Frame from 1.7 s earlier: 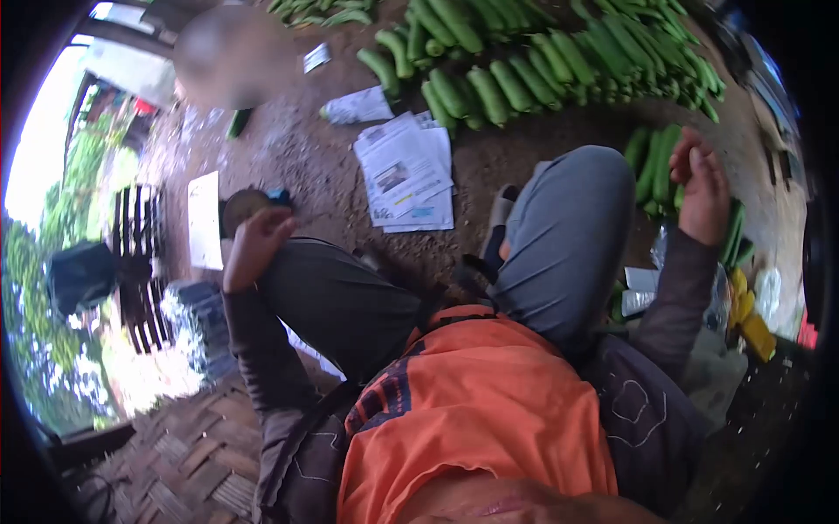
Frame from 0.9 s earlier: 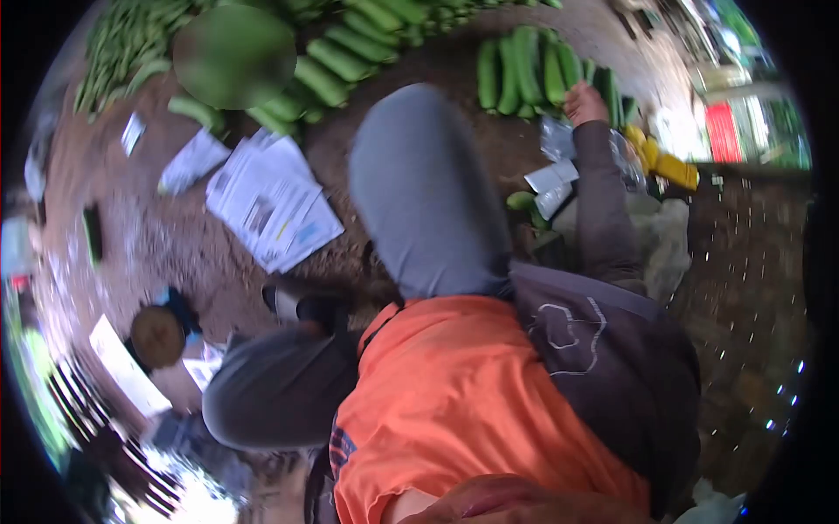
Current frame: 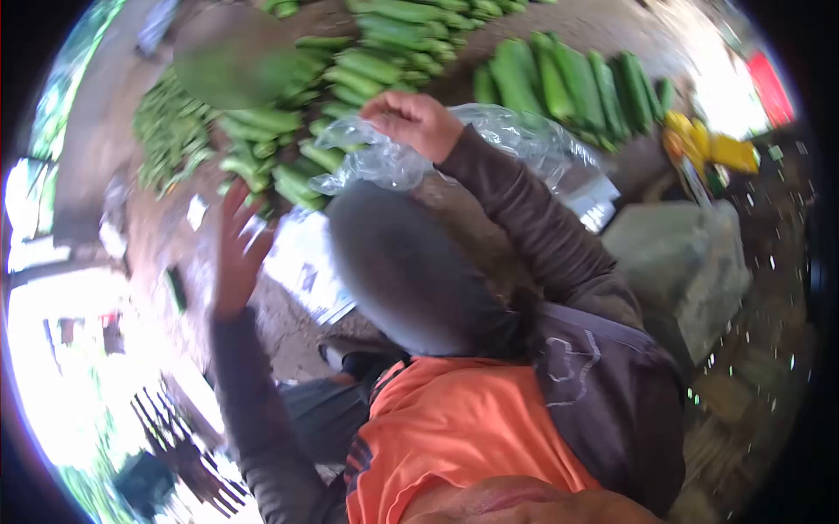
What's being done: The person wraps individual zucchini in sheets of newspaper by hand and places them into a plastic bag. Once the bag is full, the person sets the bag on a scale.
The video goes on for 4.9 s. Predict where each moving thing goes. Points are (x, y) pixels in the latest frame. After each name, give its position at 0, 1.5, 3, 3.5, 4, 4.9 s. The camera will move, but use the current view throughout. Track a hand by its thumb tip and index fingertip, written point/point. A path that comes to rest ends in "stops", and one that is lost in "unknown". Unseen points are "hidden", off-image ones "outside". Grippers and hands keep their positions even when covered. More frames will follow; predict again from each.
clear plastic bag: (465, 144) (256, 365) (204, 328) (201, 329) (231, 334) (209, 329)
left hand: (271, 234)/(242, 190) (241, 332)/(250, 328) (196, 385)/(194, 375) (210, 394)/(211, 386) (234, 390)/(231, 384) (239, 392)/(231, 388)
right hand: (378, 122)/(372, 113) (229, 285)/(220, 275) (238, 249)/(234, 253) (225, 218)/(223, 223) (242, 280)/(241, 287) (220, 282)/(213, 283)

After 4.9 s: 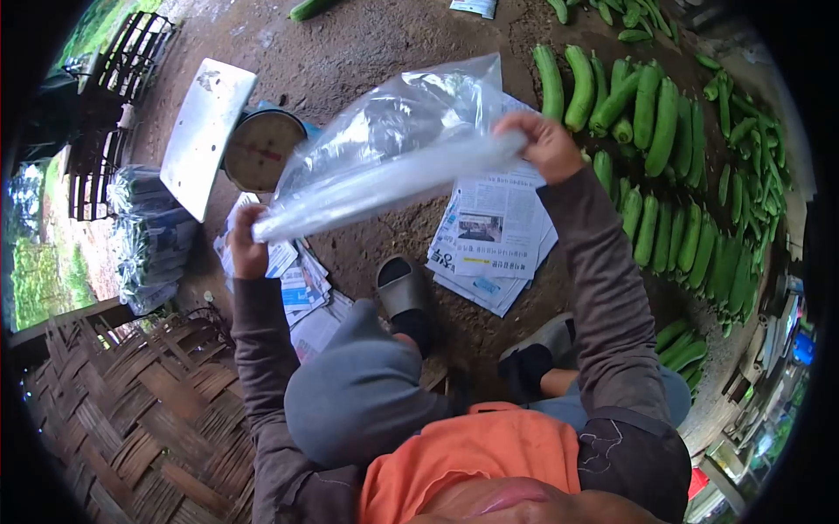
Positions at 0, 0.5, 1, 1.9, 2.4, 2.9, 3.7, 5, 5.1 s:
clear plastic bag: (387, 151) (386, 168) (379, 163) (379, 163) (379, 163) (379, 163) (379, 163) (374, 151) (377, 148)
newspaper-wrapped zucchini: (498, 125) (484, 109) (480, 104) (385, 194) (354, 197) (369, 202) (398, 208) (384, 217) (380, 208)
left hand: (269, 228)/(265, 211) (319, 234)/(314, 230) (355, 248)/(321, 232) (395, 194)/(399, 181) (380, 202)/(379, 189) (372, 206)/(380, 189) (391, 206)/(361, 176) (353, 218)/(351, 199) (352, 218)/(351, 196)
right hand: (504, 158)/(493, 138) (498, 106)/(506, 84) (496, 123)/(504, 97) (411, 221)/(431, 163) (396, 224)/(390, 187) (392, 216)/(399, 186) (407, 210)/(393, 209) (379, 199)/(369, 209) (377, 187)/(367, 194)

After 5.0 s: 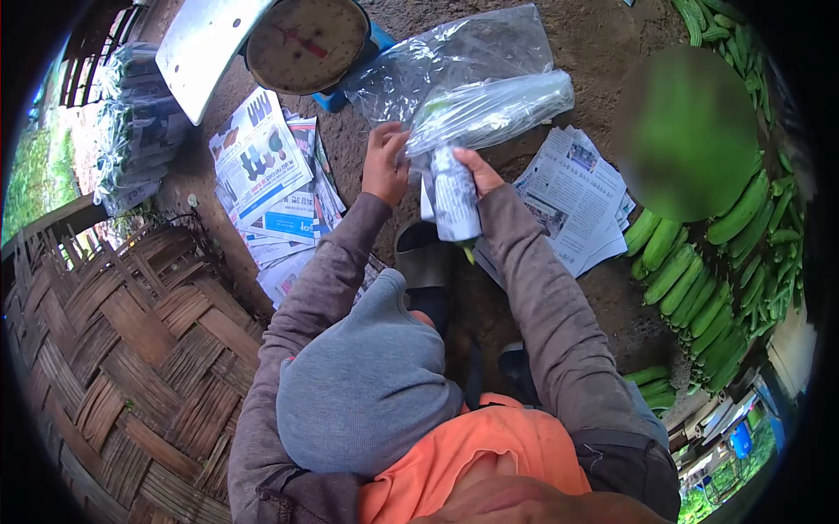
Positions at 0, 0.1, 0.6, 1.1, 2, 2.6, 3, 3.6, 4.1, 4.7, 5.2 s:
newspaper-wrapped zucchini: (450, 173) (446, 160) (415, 134) (430, 165) stops
green zucchini: (666, 112) (666, 112) (666, 112) (665, 113) (564, 196) (547, 231) (546, 229) (545, 217) (501, 199) (492, 174) (450, 147)
newspaper sheet: (570, 196) (570, 196) (570, 196) (570, 196) (570, 196) (573, 210) (578, 210) (579, 202) (515, 203) (495, 182) (453, 151)
left hand: (406, 159)/(412, 135) (403, 159)/(413, 132) (401, 164)/(401, 125) (486, 265)/(513, 261) (501, 253)/(514, 239) (501, 248)/(509, 242) (517, 249)/(522, 240) (530, 209)/(532, 188) (515, 209)/(516, 203) (494, 170)/(498, 167) (411, 126)/(416, 87)
right hand: (453, 150)/(432, 156) (453, 134)/(434, 135) (405, 150)/(428, 133) (667, 142)/(649, 117) (539, 212)/(555, 181) (546, 272)/(552, 261) (555, 266)/(560, 264) (550, 237)/(564, 223) (505, 224)/(517, 202) (505, 220)/(521, 188) (463, 186)/(469, 150)

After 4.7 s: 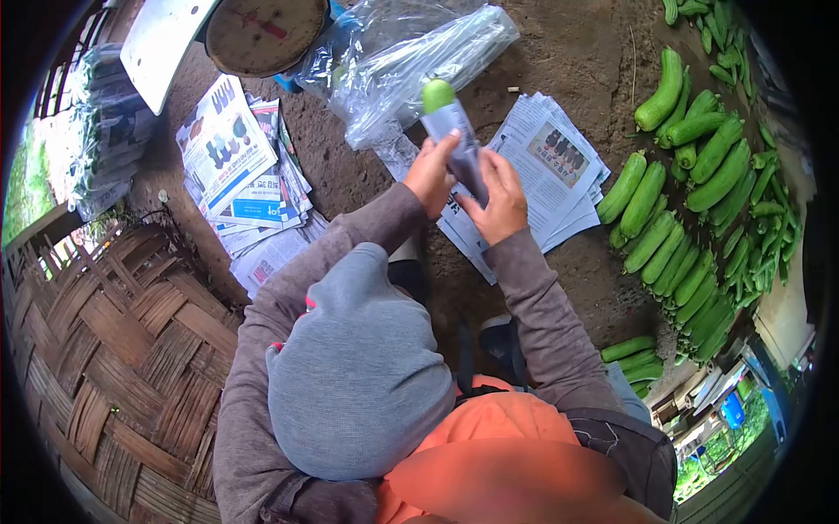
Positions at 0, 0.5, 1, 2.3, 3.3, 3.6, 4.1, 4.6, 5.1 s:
clear plastic bag: (406, 65) (422, 49) (412, 66) stops
green zucchini: (456, 141) (412, 116) (421, 110) stops
green zucchini: (665, 90) (665, 90) (665, 90) (551, 189) (524, 205) (522, 200) (550, 200) (527, 188) (507, 172)
newspaper sheet: (459, 149) (414, 121) (428, 116) stops
newspaper sheet: (544, 164) (544, 164) (544, 164) (544, 164) (554, 181) (559, 180) (565, 181) (540, 177) (510, 163)
left hand: (456, 136)/(461, 135) (369, 98)/(372, 58) (440, 209)/(467, 191) (464, 223)/(479, 211) (479, 220)/(486, 213) (495, 217)/(500, 207) (524, 177)/(523, 166) (513, 191)/(513, 192) (508, 162)/(512, 153)
right hand: (470, 187)/(485, 154) (426, 155)/(430, 118) (575, 93)/(573, 75) (516, 198)/(537, 153) (529, 245)/(533, 242) (534, 236)/(542, 234) (526, 220)/(535, 211) (513, 197)/(531, 177) (533, 181)/(544, 160)

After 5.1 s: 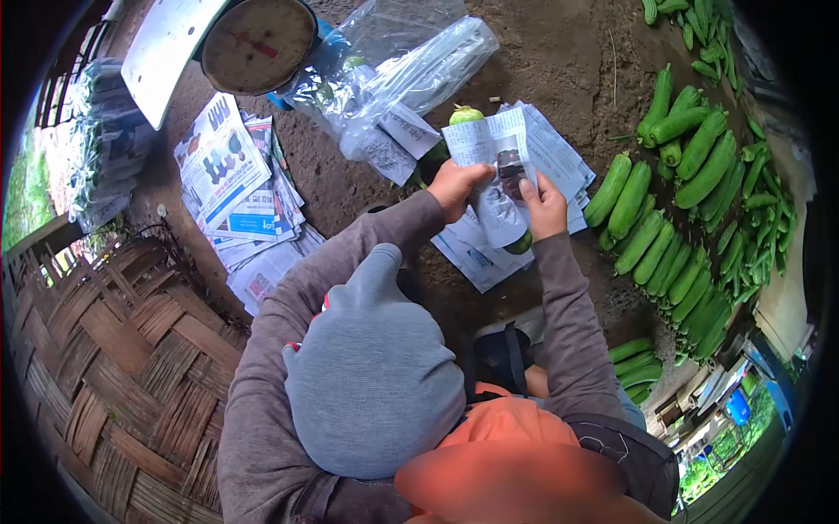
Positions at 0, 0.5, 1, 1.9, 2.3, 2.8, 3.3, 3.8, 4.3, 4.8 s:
clear plastic bag: (393, 72) (397, 54) (409, 53) (411, 61) stops
green zucchini: (489, 179) (472, 135) (433, 100) stops
long curved green zucchini: (709, 172) (709, 172) (709, 172) (723, 227) (713, 399) (629, 411) (629, 377) (639, 383) (650, 338) (539, 195)
newspaper sheet: (492, 170) (474, 138) (436, 103) stops
left hand: (489, 169)/(493, 161) (407, 113)/(419, 67) (424, 151)/(444, 121) (442, 241)/(475, 217) (443, 246)/(479, 218) (385, 232)/(408, 196) (358, 253)/(370, 212) (357, 248)/(373, 210) (501, 287)/(565, 248) (510, 279)/(519, 227)
right hand: (514, 186)/(525, 165) (484, 181)/(497, 138) (473, 96)/(479, 73) (735, 236)/(740, 221) (726, 413)/(728, 389) (651, 413)/(644, 417) (635, 387)/(632, 387) (627, 388)/(624, 396) (677, 392)/(691, 375) (516, 236)/(551, 200)

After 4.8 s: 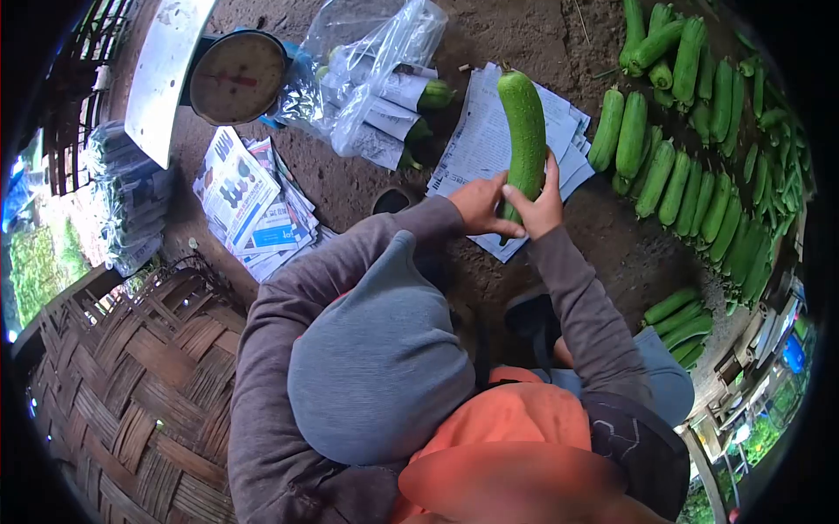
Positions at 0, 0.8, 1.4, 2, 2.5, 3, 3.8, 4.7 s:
long curved green zucchini: (526, 147) (502, 160) (507, 159) (504, 138) (478, 140) (469, 123) (379, 94) (381, 110)
newspaper sheet: (496, 144) (496, 144) (511, 137) (513, 147) (486, 148) (480, 139) (388, 98) (391, 115)
left hand: (512, 236)/(513, 183) (458, 201)/(469, 188) (474, 171)/(474, 166) (481, 164)/(476, 166) (489, 151)/(490, 140) (480, 135)/(477, 121) (346, 110)/(343, 81) (439, 212)/(457, 195)
right hand: (508, 191)/(538, 148) (499, 231)/(496, 211) (510, 207)/(515, 196) (502, 153)/(505, 125) (486, 161)/(497, 139) (482, 180)/(493, 135) (378, 119)/(378, 87) (680, 41)/(704, 43)

